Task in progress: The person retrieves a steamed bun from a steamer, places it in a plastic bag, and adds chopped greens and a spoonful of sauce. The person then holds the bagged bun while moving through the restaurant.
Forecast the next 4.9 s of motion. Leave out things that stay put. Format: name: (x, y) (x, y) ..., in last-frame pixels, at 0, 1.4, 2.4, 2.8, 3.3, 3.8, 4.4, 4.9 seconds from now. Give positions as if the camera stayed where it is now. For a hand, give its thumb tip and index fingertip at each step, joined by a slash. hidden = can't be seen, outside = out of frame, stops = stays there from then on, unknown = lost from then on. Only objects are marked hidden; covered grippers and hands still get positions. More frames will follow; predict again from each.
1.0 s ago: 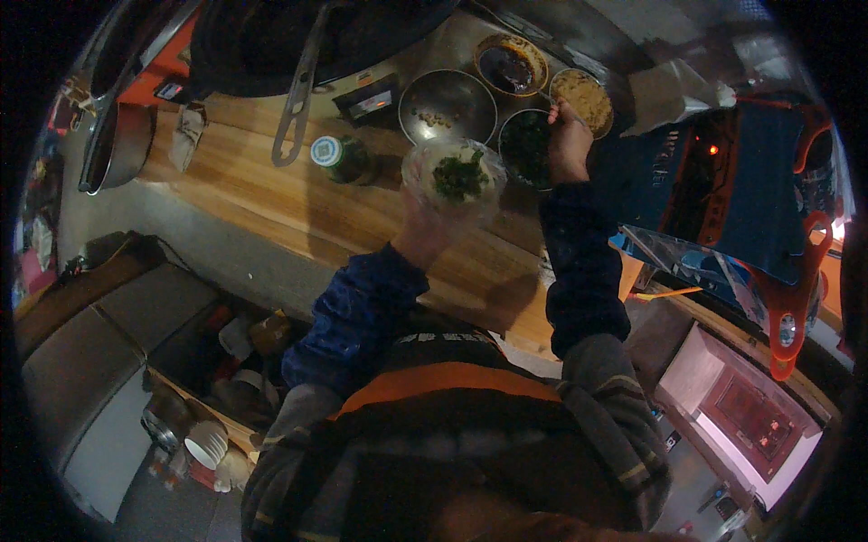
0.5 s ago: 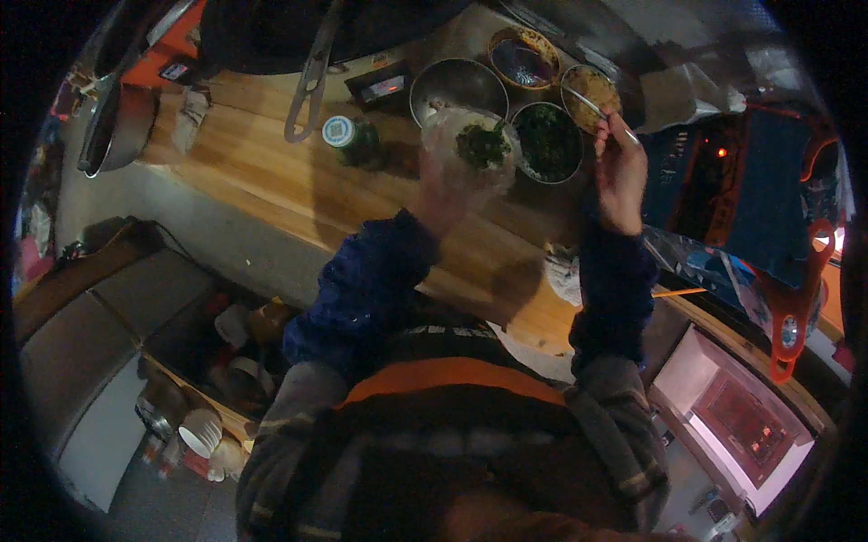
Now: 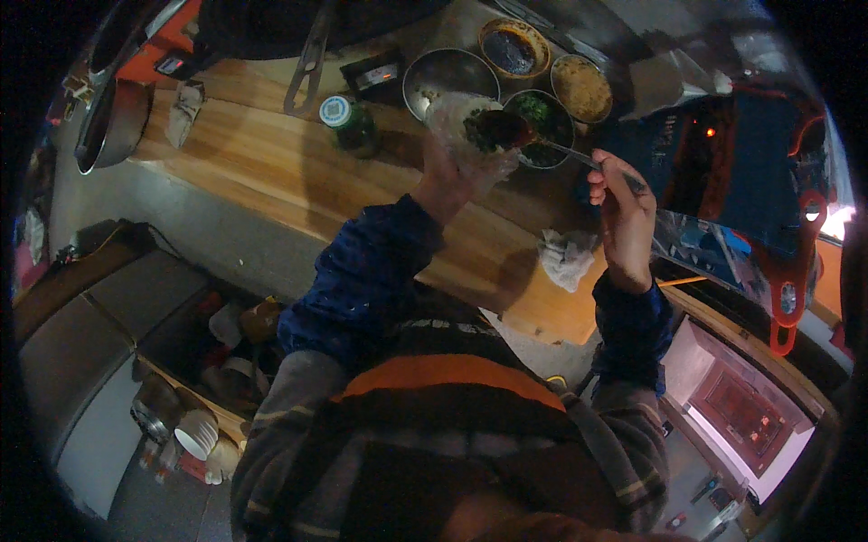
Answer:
steamed bun with greens in a clear plastic bag: (473, 133) (458, 133) (473, 108) (467, 112) (464, 119) (445, 166) (529, 204) (592, 275)
long metal sauce spoon: (553, 145) (544, 140) (554, 124) (555, 136) (585, 88) (522, 76) hidden hidden
left hand: (444, 103)/(492, 105) (502, 153)/(475, 109) (532, 136)/(519, 85) (472, 121)/(493, 83) (501, 142)/(479, 97) (491, 197)/(461, 145) (548, 259)/(541, 195) (597, 329)/(623, 292)
right hand: (613, 161)/(596, 153) (600, 167)/(584, 152) (611, 154)/(596, 142) (618, 162)/(604, 152) (641, 123)/(627, 114) (545, 76)/(551, 71) (558, 246)/(554, 230) (565, 315)/(565, 298)

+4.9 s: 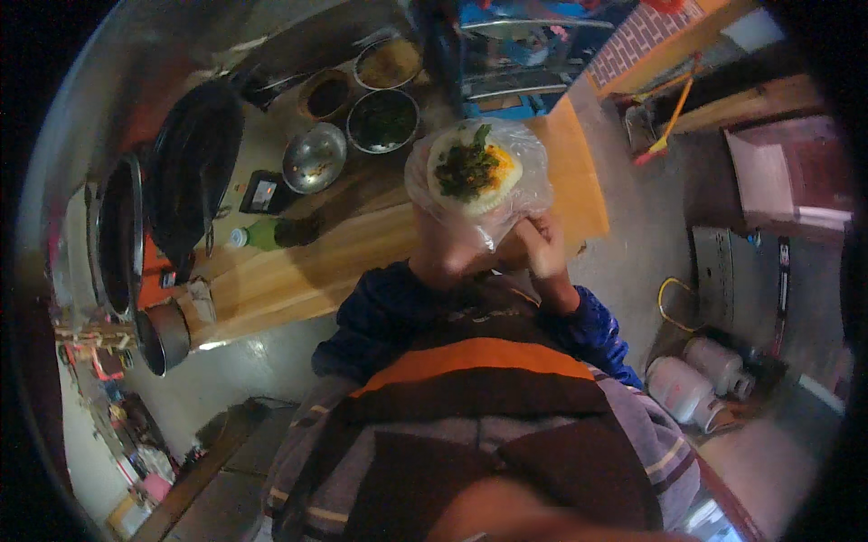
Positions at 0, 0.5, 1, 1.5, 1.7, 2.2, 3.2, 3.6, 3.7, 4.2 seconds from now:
steamed bun with greens in a clear plastic bag: (475, 172) (575, 218) (649, 291) (704, 368) (712, 378) (733, 413) (774, 328) (775, 347) (775, 351) (766, 365)
left hand: (513, 207)/(486, 157) (528, 198)/(567, 184) (622, 276)/(644, 262) (676, 395)/(708, 337) (691, 400)/(712, 349) (717, 434)/(751, 380) (768, 354)/(775, 323) (761, 375)/(774, 341) (762, 374)/(774, 339) (761, 361)/(766, 355)
right hand: (508, 221)/(501, 209) (544, 250)/(613, 211) (615, 321)/(676, 290) (677, 394)/(722, 368) (688, 404)/(731, 383) (726, 415)/(736, 426) (773, 339)/(784, 323) (768, 359)/(784, 329) (776, 357)/(783, 332) (758, 370)/(781, 358)

